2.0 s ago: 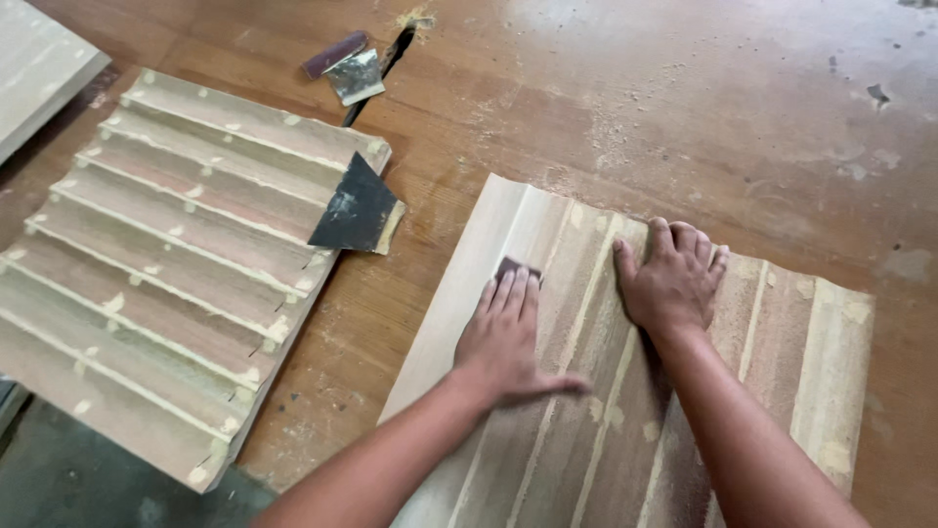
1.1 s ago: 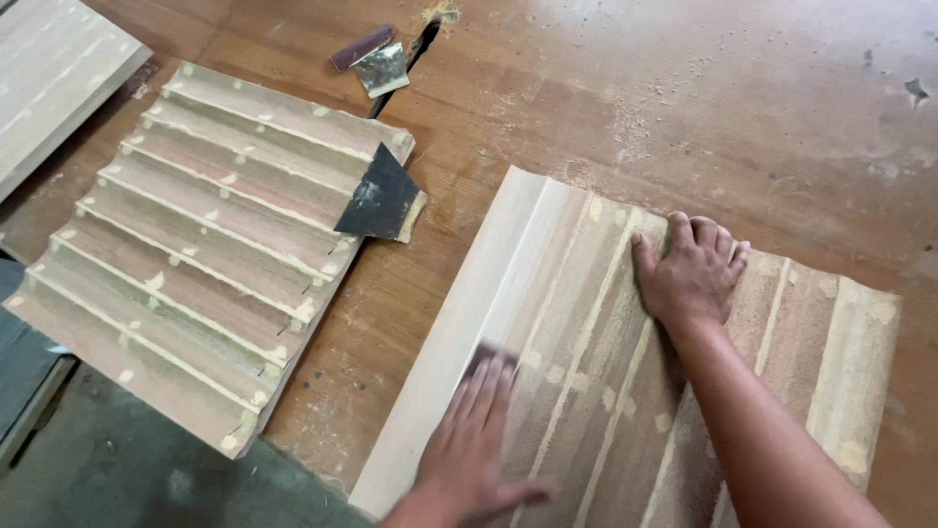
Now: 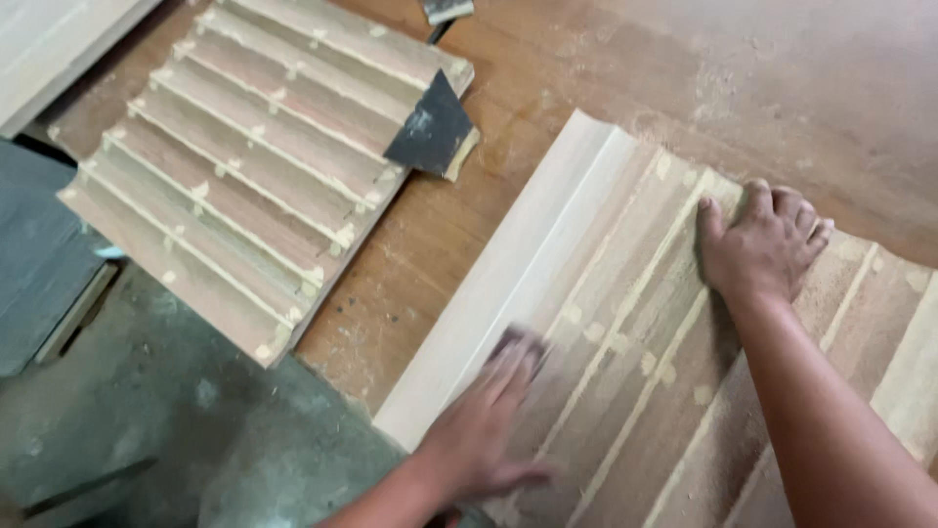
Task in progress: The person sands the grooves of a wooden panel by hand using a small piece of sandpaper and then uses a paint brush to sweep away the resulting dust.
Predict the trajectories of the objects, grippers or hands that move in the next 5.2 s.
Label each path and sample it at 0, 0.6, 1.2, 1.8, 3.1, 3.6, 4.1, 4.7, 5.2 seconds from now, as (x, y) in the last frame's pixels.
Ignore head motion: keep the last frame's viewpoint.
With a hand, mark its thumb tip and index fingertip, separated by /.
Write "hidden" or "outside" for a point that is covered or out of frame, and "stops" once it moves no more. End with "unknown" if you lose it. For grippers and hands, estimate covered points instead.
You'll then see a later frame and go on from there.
small folded maroon sandpaper: (519, 352) (560, 258) (532, 287) (461, 406) (544, 291) (543, 292) (554, 268) (539, 288) (596, 210)
left hand: (561, 472)/(533, 341) (605, 374)/(578, 255) (575, 416)/(552, 303) outside/(476, 406) (598, 415)/(555, 301) (589, 431)/(557, 306) (613, 392)/(565, 275) (596, 434)/(557, 302) (639, 301)/(612, 217)
right hand: (707, 194)/(745, 189) (709, 193)/(749, 184) (596, 283)/(646, 244) (588, 280)/(650, 242) (599, 275)/(648, 248) (604, 280)/(646, 246) (609, 278)/(648, 242) (612, 283)/(644, 248) (663, 275)/(660, 251)

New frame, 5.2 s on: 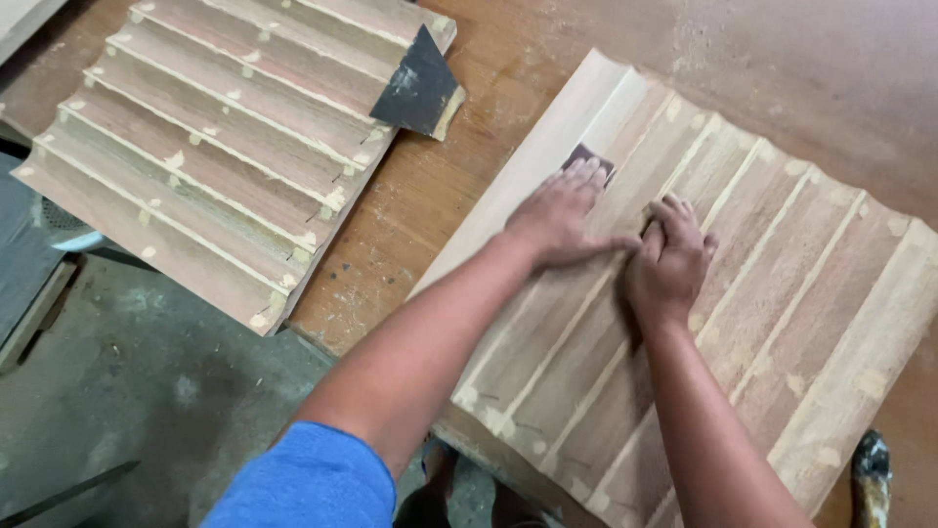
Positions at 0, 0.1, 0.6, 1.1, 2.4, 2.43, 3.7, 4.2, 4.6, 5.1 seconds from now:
small folded maroon sandpaper: (586, 167) (587, 172) (610, 287) (500, 425) (438, 413) (423, 424) (458, 391) (441, 415) (463, 383) (446, 432)
left hand: (631, 251)/(601, 175) (608, 227)/(609, 175) (474, 252)/(467, 204) (470, 300)/(469, 232) (472, 285)/(496, 242) stops
right hand: (652, 227)/(648, 205) (653, 223)/(653, 204) (612, 297)/(637, 291) (482, 462)/(511, 422) (396, 452)/(430, 397) (383, 474)/(412, 414) (412, 445)/(455, 380) (411, 448)/(453, 395) (422, 430)/(464, 378) (406, 474)/(449, 417)

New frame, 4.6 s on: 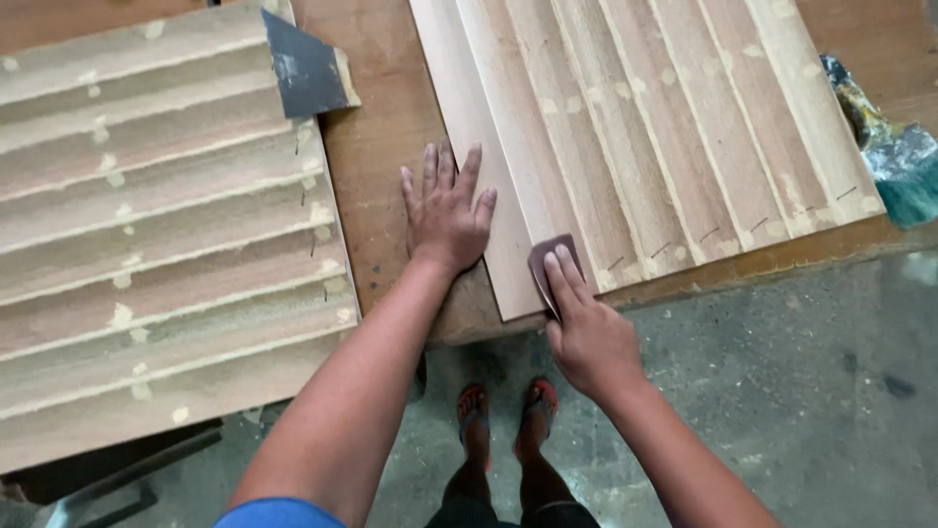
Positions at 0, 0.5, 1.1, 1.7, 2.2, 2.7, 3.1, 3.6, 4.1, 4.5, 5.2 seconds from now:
small folded maroon sandpaper: (557, 270) (578, 316) (575, 295) (571, 280) (580, 296) (572, 277) (570, 295) (570, 277) (569, 293) (565, 301) (570, 306)
right hand: (560, 332)/(553, 267) (579, 375)/(571, 303) (574, 364)/(563, 288) (572, 347)/(565, 274) (571, 348)/(568, 277) (571, 346)/(564, 278) (560, 358)/(558, 292) (565, 337)/(554, 271) (558, 329)/(560, 283) (549, 332)/(553, 287) (554, 346)/(554, 299)

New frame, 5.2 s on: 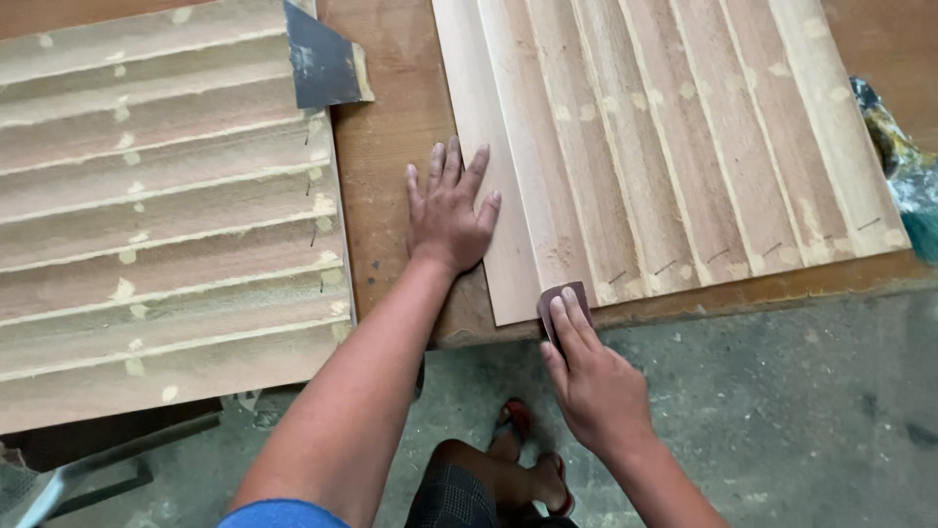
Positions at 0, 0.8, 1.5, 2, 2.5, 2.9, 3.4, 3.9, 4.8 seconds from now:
small folded maroon sandpaper: (566, 312) (560, 275) (567, 291) (582, 317) (566, 270) (569, 275) (579, 300) (570, 254) (604, 380)
right hand: (546, 352)/(550, 305) (545, 321)/(550, 276) (548, 333)/(556, 286) (560, 344)/(566, 301) (547, 308)/(557, 269) (543, 308)/(555, 268) (556, 330)/(566, 289) (547, 298)/(558, 253) (589, 409)/(594, 356)

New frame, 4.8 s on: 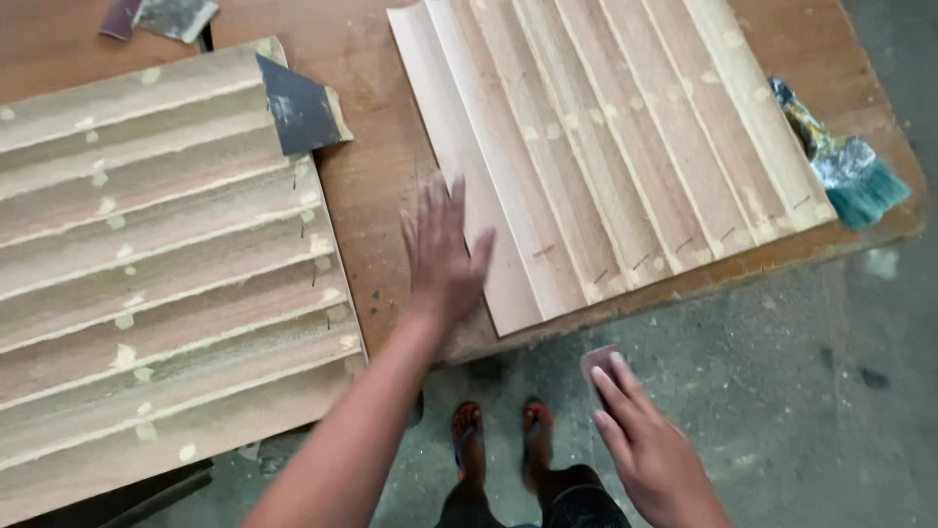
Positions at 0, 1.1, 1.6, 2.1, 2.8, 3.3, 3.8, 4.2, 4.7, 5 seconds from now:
small folded maroon sandpaper: (605, 374) (550, 262) (535, 188) (529, 194) (561, 266) (543, 223) (530, 189) (530, 189) (574, 275) (535, 199)
left hand: (493, 234)/(464, 181) (659, 300)/(561, 250) (647, 222)/(545, 187) (640, 235)/(539, 194) (673, 302)/(564, 244) (659, 265)/(553, 206) (647, 233)/(540, 191) (637, 227)/(539, 187) (691, 296)/(576, 259) (644, 220)/(540, 197)
right hand: (596, 402)/(592, 353) (586, 146)/(600, 101) stops

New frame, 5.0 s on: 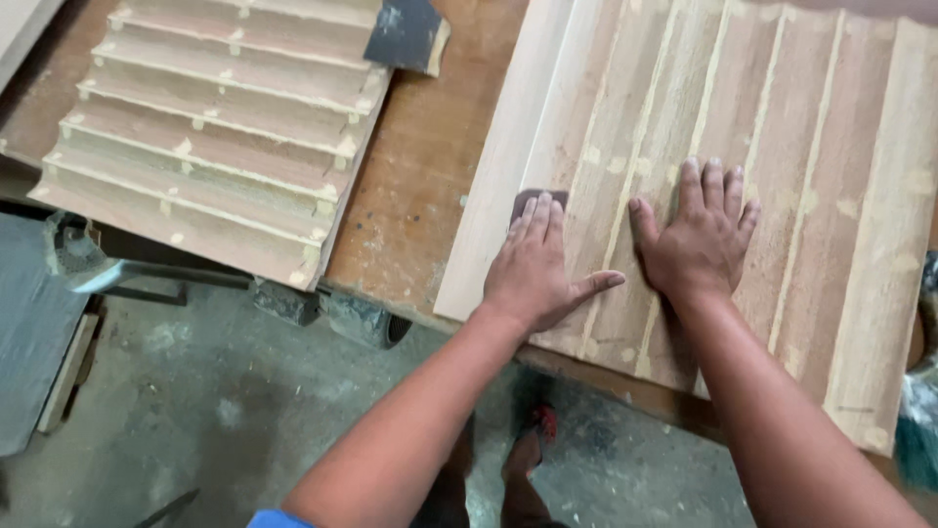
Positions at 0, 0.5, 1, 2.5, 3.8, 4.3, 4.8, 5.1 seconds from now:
small folded maroon sandpaper: (538, 211) (525, 237) (507, 298) (539, 208) (534, 229) (541, 193) (549, 174) (517, 276)
left hand: (621, 295)/(553, 215) (612, 353)/(544, 250) (594, 393)/(521, 276) (626, 303)/(562, 210) (621, 324)/(552, 223) (633, 298)/(566, 192) (640, 275)/(565, 186) (603, 378)/(539, 258)

